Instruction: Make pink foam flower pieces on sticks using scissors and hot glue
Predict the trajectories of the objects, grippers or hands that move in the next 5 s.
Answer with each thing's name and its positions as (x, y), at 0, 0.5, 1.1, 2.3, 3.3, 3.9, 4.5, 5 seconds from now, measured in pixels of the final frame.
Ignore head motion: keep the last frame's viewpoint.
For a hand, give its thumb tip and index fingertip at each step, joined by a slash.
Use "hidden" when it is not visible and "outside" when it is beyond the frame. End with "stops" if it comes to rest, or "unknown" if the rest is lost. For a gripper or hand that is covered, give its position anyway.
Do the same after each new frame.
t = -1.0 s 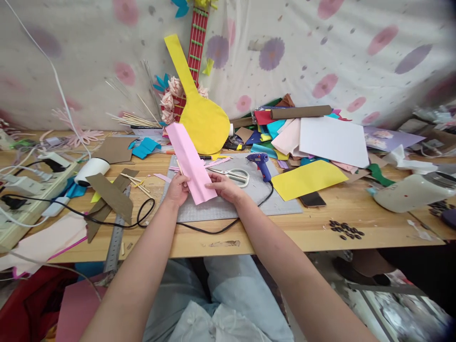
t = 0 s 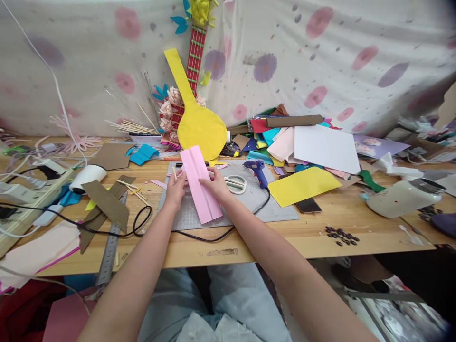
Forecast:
pink foam sheet: (201, 184) (193, 190) (187, 183) (188, 180) (171, 179) (162, 177) stops
white-handled scissors: (233, 183) (233, 183) (233, 183) (233, 183) (227, 182) (231, 190) (221, 190) (218, 187)
wooden stick: (175, 173) (176, 177) hidden (172, 180) (157, 180) (136, 191) (137, 193) (140, 195)
left hand: (188, 174)/(184, 170) (193, 186)/(192, 179) (188, 180)/(188, 177) (186, 178)/(181, 174) (173, 176)/(162, 177) (163, 175)/(151, 178) (164, 176)/(151, 178) (167, 174)/(155, 175)
right hand: (198, 180)/(205, 171) (200, 177)/(203, 172) (196, 184)/(200, 170) (199, 184)/(200, 181) (232, 187)/(231, 180) (231, 199)/(233, 190) (215, 196)/(223, 202) (212, 192)/(219, 202)

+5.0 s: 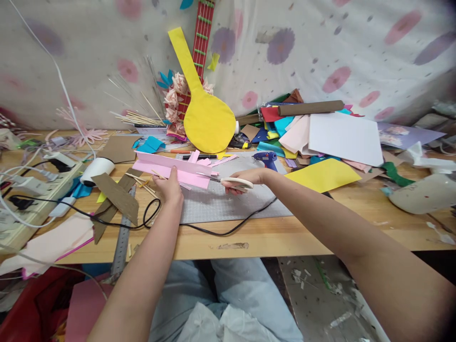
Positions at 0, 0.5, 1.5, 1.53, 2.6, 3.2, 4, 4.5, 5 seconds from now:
pink foam sheet: (172, 170) (171, 171) (171, 170) (172, 170) (178, 172) (179, 172) (195, 174) (198, 171) (199, 173)
wooden stick: (148, 188) (148, 189) (147, 188) (147, 188) hidden hidden (177, 175) (181, 174) (183, 178)
left hand: (174, 167)/(162, 168) (173, 167)/(161, 169) (174, 167)/(162, 170) (175, 167)/(163, 169) (181, 167)/(170, 167) (183, 167)/(174, 168) (194, 170)/(189, 171) (200, 167)/(194, 167) (201, 170)/(196, 170)
right hand: (221, 185)/(228, 196) (221, 184)/(227, 196) (219, 188)/(227, 194) (218, 188)/(227, 194) (216, 187)/(224, 196) (213, 187)/(222, 195) (226, 178)/(231, 194) (223, 181)/(230, 193) (217, 182)/(220, 189)

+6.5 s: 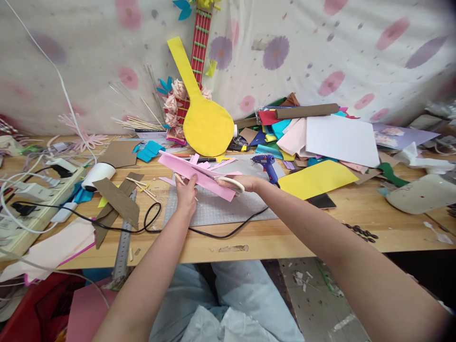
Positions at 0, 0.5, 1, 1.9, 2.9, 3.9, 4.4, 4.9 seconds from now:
pink foam sheet: (197, 176) (198, 177) (204, 180) (213, 183) (221, 186) (225, 191) (188, 188) (125, 150)
pink foam strip: hidden hidden hidden (235, 173) (241, 175) (237, 173) (234, 178) (231, 183)
white-handled scissors: (224, 181) (225, 181) (221, 179) (228, 181) hidden hidden (229, 177) (249, 175)
wooden stick: (182, 181) (183, 182) (186, 182) (182, 184) (190, 187) (194, 189) (164, 179) (109, 164)
left hand: (199, 174)/(187, 171) (200, 174)/(188, 172) (205, 176)/(191, 174) (197, 173)/(191, 172) (205, 176)/(199, 174) (209, 178)/(204, 175) (175, 171)/(176, 171) (116, 153)/(119, 150)
right hand: (216, 185)/(224, 190) (217, 187)/(222, 193) (214, 183)/(206, 186) (221, 185)/(215, 188) unknown

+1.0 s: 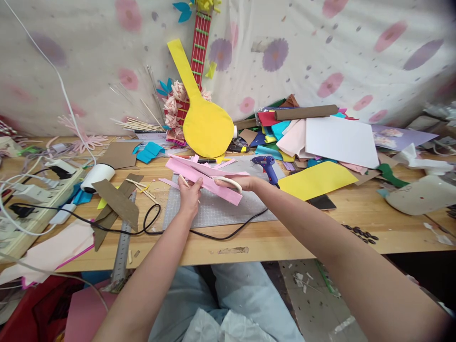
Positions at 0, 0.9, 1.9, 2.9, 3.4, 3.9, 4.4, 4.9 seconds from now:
pink foam sheet: (204, 181) (212, 184) (221, 188) (225, 192) (188, 189) (125, 151) (137, 165) (137, 165)
pink foam strip: hidden (234, 175) (241, 176) (237, 174) (234, 180) (231, 185) stops
white-handled scissors: (221, 181) (228, 182) hidden hidden (228, 179) (249, 177) (249, 158) (280, 164)
wooden stick: (186, 183) (182, 185) (190, 189) (194, 190) (163, 180) (108, 165) (166, 177) (172, 183)
left hand: (205, 177)/(190, 175) (196, 174)/(191, 174) (204, 177)/(198, 176) (209, 179)/(204, 177) (174, 173)/(176, 172) (116, 154)/(119, 151) (167, 163)/(170, 170) (169, 171)/(172, 175)
right hand: (213, 185)/(206, 188) (220, 187)/(215, 190) unknown

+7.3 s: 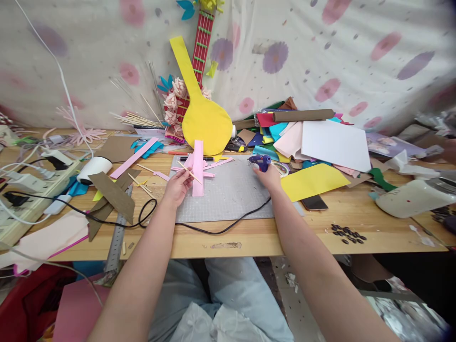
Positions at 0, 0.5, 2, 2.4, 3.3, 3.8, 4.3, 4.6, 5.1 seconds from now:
blue hot glue gun: (261, 163) (229, 176) (248, 165) (249, 155) (244, 156) (241, 165) (240, 167) (240, 165) (240, 163)
translucent glue stick: hidden hidden hidden hidden (159, 132) (208, 184) (208, 189) (209, 192) (215, 196)
left hand: (190, 172)/(191, 168) (194, 172)/(195, 170) (186, 177)/(185, 175) (161, 157)/(161, 153) (151, 139)/(147, 142) (202, 190)/(198, 196) (211, 188)/(208, 195) (217, 191)/(212, 196) (228, 192)/(221, 196)
right hand: (255, 167)/(262, 167) (228, 180)/(229, 184) (240, 166)/(240, 174) (245, 164)/(245, 168) (244, 168)/(248, 166) (242, 174)/(245, 168) (239, 175)/(243, 170) (240, 173)/(242, 169) (239, 171)/(241, 166)

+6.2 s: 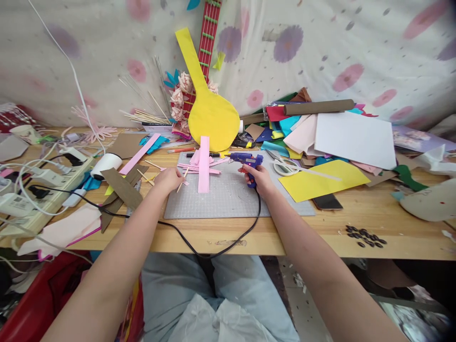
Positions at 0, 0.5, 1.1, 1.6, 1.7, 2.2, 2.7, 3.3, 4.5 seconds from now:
blue hot glue gun: (248, 162) (232, 173) (227, 181) (226, 181) (226, 181) (227, 180) (228, 178) (230, 175) (237, 168)
wooden stick: (182, 181) (191, 169) (197, 176) (197, 176) (197, 176) (198, 177) (200, 182) (201, 184) (202, 186)
translucent glue stick: (303, 170) (279, 165) (269, 163) (268, 163) (268, 163) (269, 162) (270, 162) (275, 163) (283, 165)
left hand: (184, 179)/(179, 179) (194, 169)/(193, 170) (200, 174)/(198, 176) (200, 174)/(198, 176) (201, 175)/(198, 176) (202, 175)/(199, 177) (204, 177)/(202, 179) (205, 179)/(203, 181) (206, 182)/(203, 184)
right hand: (245, 165)/(244, 168) (231, 176)/(232, 185) (224, 188)/(229, 192) (224, 188)/(231, 194) (224, 188)/(232, 195) (224, 187)/(232, 193) (223, 185)/(231, 191) (225, 181)/(232, 187) (231, 171)/(238, 182)

